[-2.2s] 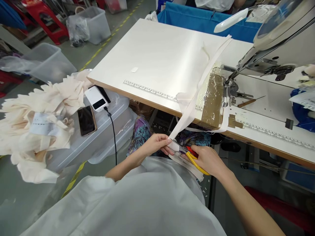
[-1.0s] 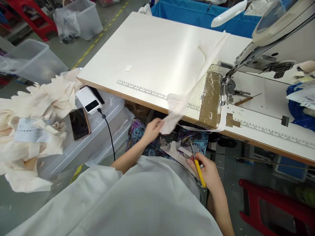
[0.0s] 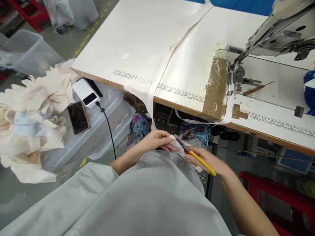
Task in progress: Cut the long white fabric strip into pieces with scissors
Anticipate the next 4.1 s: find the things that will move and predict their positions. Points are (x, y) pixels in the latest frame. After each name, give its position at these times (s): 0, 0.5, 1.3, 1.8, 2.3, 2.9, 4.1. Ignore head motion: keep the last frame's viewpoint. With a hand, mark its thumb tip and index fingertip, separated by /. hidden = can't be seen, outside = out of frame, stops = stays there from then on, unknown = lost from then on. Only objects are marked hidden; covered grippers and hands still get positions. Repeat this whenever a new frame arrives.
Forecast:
red and yellow handled scissors: (192, 154) (187, 151) (187, 147) (250, 174) (217, 163) (187, 152) (180, 150)
long white fabric strip: (152, 88) (152, 91) (152, 90) (151, 93) (179, 89) (180, 94) (182, 93)
left hand: (177, 140)/(174, 144) (173, 138)/(168, 143) (184, 137)/(180, 139) (167, 57)/(170, 55) (169, 133)/(168, 135) (167, 141)/(165, 144) (168, 142)/(165, 146)
right hand: (183, 156)/(193, 160) (179, 152)/(194, 157) (179, 146)/(182, 148) (231, 165)/(229, 168) unknown

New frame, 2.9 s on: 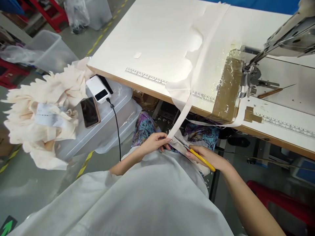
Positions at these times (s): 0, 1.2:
red and yellow handled scissors: (193, 153) (186, 150)
right hand: (184, 156)/(195, 158) (179, 149)/(191, 153)

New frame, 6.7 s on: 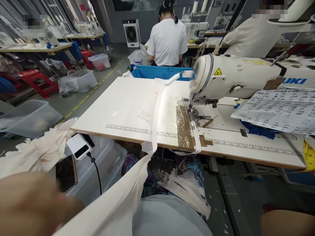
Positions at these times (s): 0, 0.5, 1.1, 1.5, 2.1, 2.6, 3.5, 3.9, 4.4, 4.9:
red and yellow handled scissors: hidden (236, 191) (225, 193) (206, 190) (183, 183) (177, 180) (173, 183) (176, 181) (227, 216) (208, 207)
long white fabric strip: hidden (154, 135) (148, 133) (148, 125) (150, 128) (151, 132) (151, 132) (152, 129) (152, 131) (158, 141)

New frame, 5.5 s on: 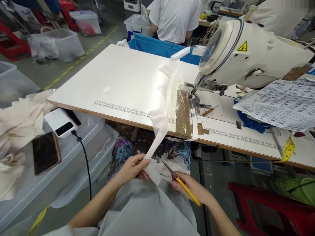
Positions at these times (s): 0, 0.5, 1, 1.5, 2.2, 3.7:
red and yellow handled scissors: (178, 179) (168, 170) (166, 169) (164, 167) (186, 178) (166, 171)
long white fabric strip: (161, 115) (161, 116) (161, 115) (161, 111) (142, 103) (138, 113)
left hand: (152, 161)/(151, 165) (151, 158)/(149, 164) (150, 158)/(148, 165) (148, 157)/(147, 164) (123, 151)/(123, 150) (149, 160)/(148, 169)
right hand: (170, 185)/(179, 187) (160, 175)/(172, 174) (157, 170)/(171, 171) (156, 168)/(169, 169) (174, 177)/(182, 182) (158, 176)/(172, 175)

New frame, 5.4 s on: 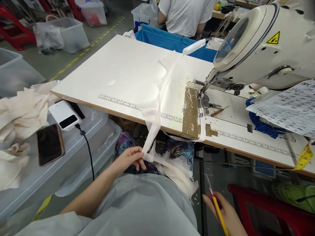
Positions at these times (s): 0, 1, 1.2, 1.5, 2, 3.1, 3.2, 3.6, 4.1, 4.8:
red and yellow handled scissors: (215, 201) (164, 168) (164, 167) (162, 164) (175, 174) (174, 162) (175, 162) (186, 164) (183, 171) (175, 171)
long white fabric strip: (156, 111) (156, 114) (156, 113) (158, 113) (159, 108) (162, 114) (162, 114) (158, 111) (136, 107) (140, 110)
left hand: (147, 153)/(144, 157) (148, 157)/(145, 164) (147, 157)/(145, 163) (147, 158)/(144, 165) (150, 137)/(149, 140) (157, 153)/(155, 158) (157, 153)/(155, 158) (139, 149)/(138, 145) (136, 173)/(144, 172) (159, 156)/(157, 162)
right hand: (203, 197)/(206, 199) (156, 170)/(169, 170) (156, 170)/(170, 170) (155, 167)/(167, 168) (168, 171)/(176, 175) (178, 161)/(179, 164) (177, 161)/(179, 165) (178, 161)/(188, 169) (174, 170)/(183, 176) (166, 176)/(178, 178)

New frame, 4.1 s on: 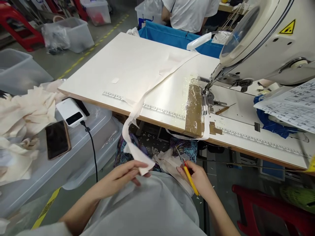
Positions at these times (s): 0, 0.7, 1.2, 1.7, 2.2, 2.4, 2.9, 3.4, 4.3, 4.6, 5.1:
red and yellow handled scissors: (186, 168) (177, 168) (175, 168) (174, 166) (176, 162) (176, 161) (231, 193) (243, 212) (168, 168) (169, 166) (168, 166)
long white fabric strip: (139, 104) (143, 107) (143, 107) (143, 107) (143, 106) (144, 106) (150, 114) (159, 116) (164, 112) (165, 110) (169, 105)
left hand: (139, 169)/(146, 168) (161, 153)/(160, 159) (159, 151)/(156, 157) (159, 152)/(157, 157) (164, 155)/(160, 160) (171, 154)/(167, 158) (163, 80)/(162, 80) (152, 150)/(149, 154) (152, 156)/(149, 161) (151, 155)/(149, 161) (148, 149)/(147, 148)
right hand: (176, 168)/(186, 174) (169, 173)/(180, 175) (165, 171)/(180, 172) (165, 168)/(180, 171) (165, 165)/(175, 166) (168, 161)/(174, 164) (213, 185)/(209, 185) (226, 197)/(228, 202) (161, 170)/(174, 171) (161, 167)/(174, 170) (162, 167)/(174, 170)

